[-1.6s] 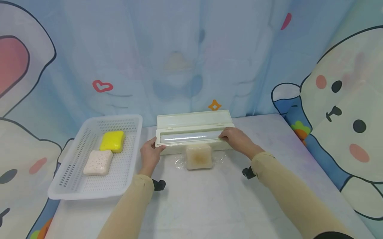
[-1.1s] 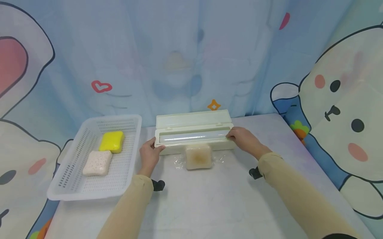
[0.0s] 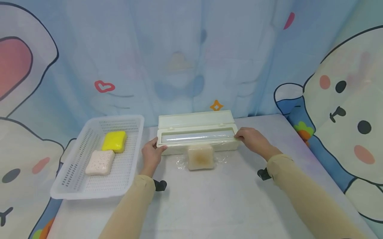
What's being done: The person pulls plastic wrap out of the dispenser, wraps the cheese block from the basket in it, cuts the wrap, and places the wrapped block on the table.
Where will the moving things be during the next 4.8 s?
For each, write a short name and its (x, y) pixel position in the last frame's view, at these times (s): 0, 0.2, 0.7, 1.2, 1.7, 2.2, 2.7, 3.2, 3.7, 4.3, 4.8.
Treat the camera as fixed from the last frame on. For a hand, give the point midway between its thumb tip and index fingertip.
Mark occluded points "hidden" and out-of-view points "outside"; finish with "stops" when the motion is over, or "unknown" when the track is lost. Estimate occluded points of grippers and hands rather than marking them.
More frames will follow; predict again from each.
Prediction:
cream cheese block wrapped in plastic: (201, 157) (201, 157) (201, 157) (201, 157) (201, 157) (201, 157) (200, 158) (201, 158) (207, 169) (209, 182) (210, 180)
left hand: (174, 141) (174, 141) (174, 141) (173, 141) (172, 146) (184, 156) (196, 160) (198, 154) (207, 156) (217, 164) (224, 180)
right hand: (245, 138) (246, 138) (248, 138) (252, 141) (244, 141) (234, 154) (229, 155) (224, 152) (230, 169) (223, 195) (223, 194)

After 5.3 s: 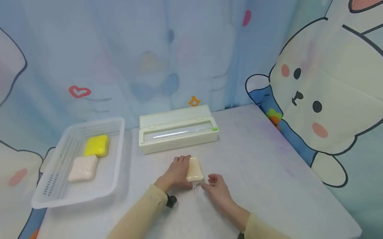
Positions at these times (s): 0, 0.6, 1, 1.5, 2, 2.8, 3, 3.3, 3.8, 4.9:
cream cheese block wrapped in plastic: (193, 170) (192, 169) (191, 169) (190, 171) (191, 171) (189, 160) (188, 154) (186, 151) (190, 167) (190, 168)
left hand: (202, 169) (200, 166) (199, 166) (196, 169) (195, 170) (192, 159) (190, 152) (188, 153) (191, 167) (137, 173)
right hand: (213, 176) (199, 166) (198, 165) (201, 168) (206, 167) (207, 153) (207, 146) (207, 148) (210, 162) (215, 159)

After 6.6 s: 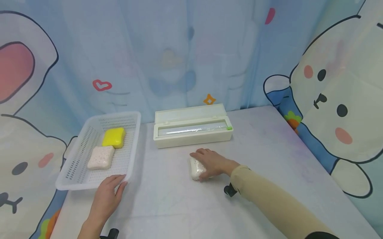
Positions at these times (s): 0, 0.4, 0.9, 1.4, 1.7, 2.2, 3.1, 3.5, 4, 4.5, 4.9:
cream cheese block wrapped in plastic: (200, 167) (202, 162) (230, 142) (261, 140) (263, 150) (260, 156) (265, 156) stops
left hand: (139, 177) (139, 177) (138, 178) (138, 178) (138, 178) (138, 177) (139, 178) (141, 173) (171, 137) (173, 129) (174, 130)
right hand: (205, 165) (208, 159) (235, 141) (264, 140) (266, 149) (264, 155) (254, 148) (232, 149) (230, 128) (233, 126) (233, 125)

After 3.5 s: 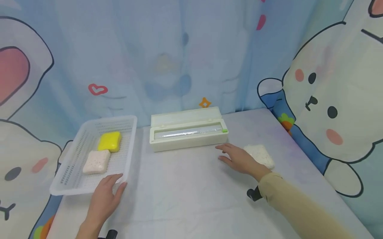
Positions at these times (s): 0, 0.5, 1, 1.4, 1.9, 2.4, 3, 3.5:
left hand: (138, 176) (167, 139) (169, 132) (170, 133) (170, 133) (169, 132) (168, 130) (164, 125)
right hand: (228, 151) (225, 130) (229, 129) (228, 127) (226, 127) (226, 128) (227, 120) (231, 113)

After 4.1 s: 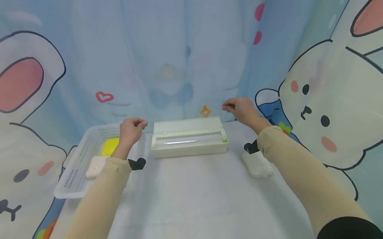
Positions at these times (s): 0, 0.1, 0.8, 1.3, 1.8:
clear plastic wrap sheet: (187, 127) (187, 126) (187, 119) (186, 117) (187, 115)
left hand: (159, 122) (158, 120) (153, 108) (149, 102) (145, 98)
right hand: (233, 109) (233, 106) (237, 95) (241, 88) (247, 85)

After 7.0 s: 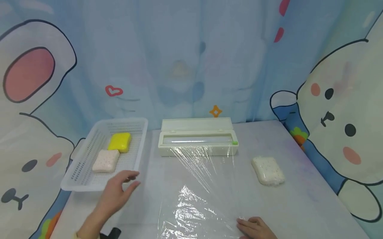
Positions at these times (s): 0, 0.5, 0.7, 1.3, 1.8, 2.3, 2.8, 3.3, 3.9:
pale pink speckled cheese block: (106, 161) (106, 161) (106, 161) (111, 158) (108, 159) (100, 141) (148, 142) (194, 183) (205, 198)
left hand: (152, 175) (119, 144) (121, 149) (125, 160) (120, 161) (111, 144) (158, 142) (204, 180) (217, 196)
right hand: (246, 228) (244, 232) outside outside (245, 237) (245, 233) (246, 229) stops

